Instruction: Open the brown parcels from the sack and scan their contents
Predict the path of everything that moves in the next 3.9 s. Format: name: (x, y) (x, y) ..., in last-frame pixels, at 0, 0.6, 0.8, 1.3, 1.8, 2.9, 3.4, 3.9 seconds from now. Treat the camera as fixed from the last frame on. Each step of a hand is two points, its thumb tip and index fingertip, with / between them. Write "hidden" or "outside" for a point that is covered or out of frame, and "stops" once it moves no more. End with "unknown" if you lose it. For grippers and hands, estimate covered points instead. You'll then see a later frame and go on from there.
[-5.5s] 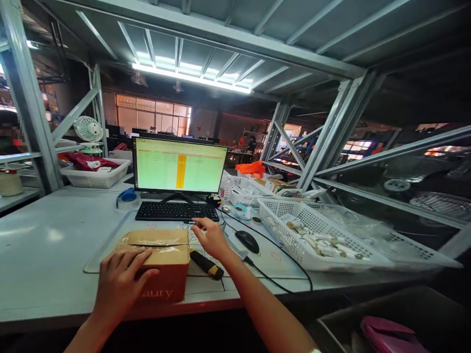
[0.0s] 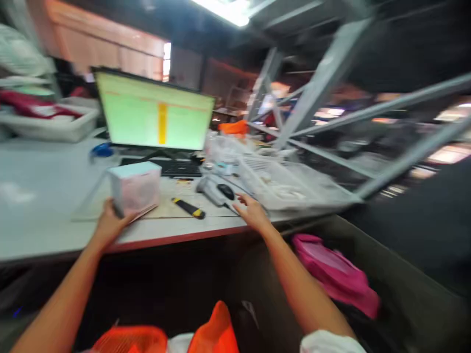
grey handheld barcode scanner: (212, 192) (205, 191) (203, 183) (145, 189) (202, 191) (206, 196) stops
white and pink product box: (136, 188) (141, 198) (146, 206) (148, 210) (144, 207) (104, 203) stops
left hand: (136, 211)/(119, 199) (123, 220)/(130, 202) (136, 232)/(133, 210) (130, 236)/(107, 205) (128, 225)/(115, 209) (93, 220)/(88, 221) (90, 221)/(85, 221) (88, 222)/(84, 222)
right hand: (234, 204)/(234, 194) (204, 197)/(208, 191) (202, 188)/(206, 188) (148, 201)/(159, 197) (205, 193)/(207, 188) (222, 190)/(221, 185) stops

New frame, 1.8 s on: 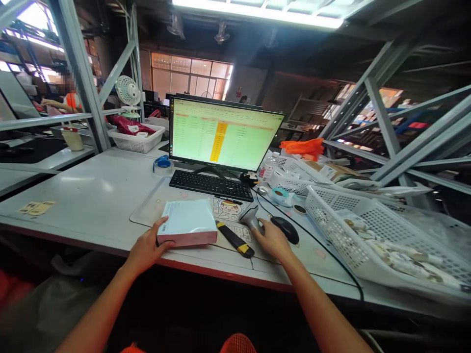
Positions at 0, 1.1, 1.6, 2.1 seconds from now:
white and pink product box: (188, 223) (157, 209) stops
left hand: (171, 238)/(164, 218) (146, 224)/(142, 222) stops
right hand: (257, 224)/(260, 218) (280, 225)/(280, 218) stops

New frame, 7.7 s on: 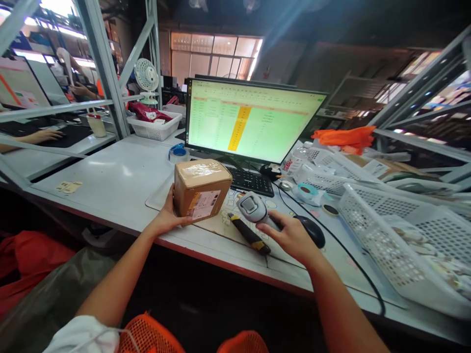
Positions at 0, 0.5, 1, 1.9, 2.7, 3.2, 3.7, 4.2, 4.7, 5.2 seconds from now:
black and yellow utility knife: (249, 235) (249, 235) (249, 235) (249, 218) (251, 218) (249, 215) (219, 199) (247, 204) (197, 198) (224, 218)
grey handheld barcode scanner: (259, 212) (283, 225) (285, 227) (291, 233) stops
brown taped parcel with shipping label: (202, 189) (201, 190) (198, 192) (189, 197) (187, 198) (181, 194) (183, 198) (171, 192) (187, 213) (182, 203)
right hand: (257, 225)/(257, 215) (277, 203)/(287, 206) (249, 191)/(252, 188) (244, 206)/(235, 207) (229, 198)/(238, 211) (234, 205)/(231, 190) (217, 201)/(213, 192) (235, 207)/(224, 194) (199, 200)/(182, 194) (250, 219)/(242, 212)

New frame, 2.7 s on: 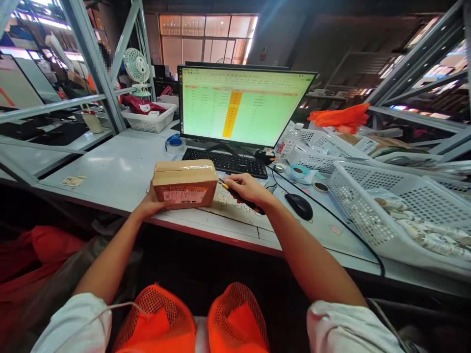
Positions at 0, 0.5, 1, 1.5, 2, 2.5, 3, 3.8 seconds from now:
black and yellow utility knife: (242, 197) (241, 195) (213, 182) (237, 183) (191, 180) (217, 197) (238, 211) (238, 211)
brown taped parcel with shipping label: (185, 184) (178, 180) (180, 183) (169, 177) (184, 196) (180, 189) stops
left hand: (175, 201)/(164, 179) (180, 195)/(182, 161) (182, 196)/(188, 165) (170, 197)/(152, 159) (175, 213)/(155, 173) (161, 198)/(153, 178) (176, 190)/(170, 182) (177, 189)/(176, 175)
right hand: (221, 180)/(230, 191) (227, 187)/(224, 174) (211, 184)/(208, 177) (226, 187)/(216, 177) (193, 182)/(178, 178) (243, 200)/(237, 194) (204, 173)/(202, 165) (190, 159)/(198, 167)

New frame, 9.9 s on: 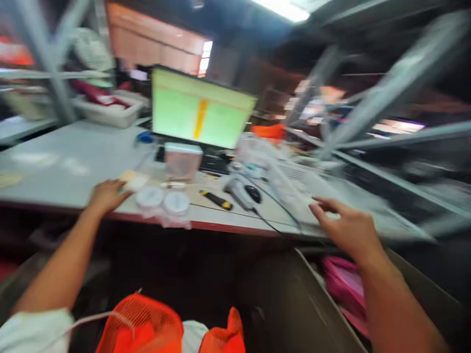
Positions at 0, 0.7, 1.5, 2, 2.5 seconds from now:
flat pale yellow sachet: hidden (131, 184) (194, 151) (187, 160) (184, 152)
right hand: (312, 205)/(311, 199) (202, 179)/(200, 177) (199, 150)/(203, 159) (193, 157)/(193, 163) (194, 159)/(193, 166)

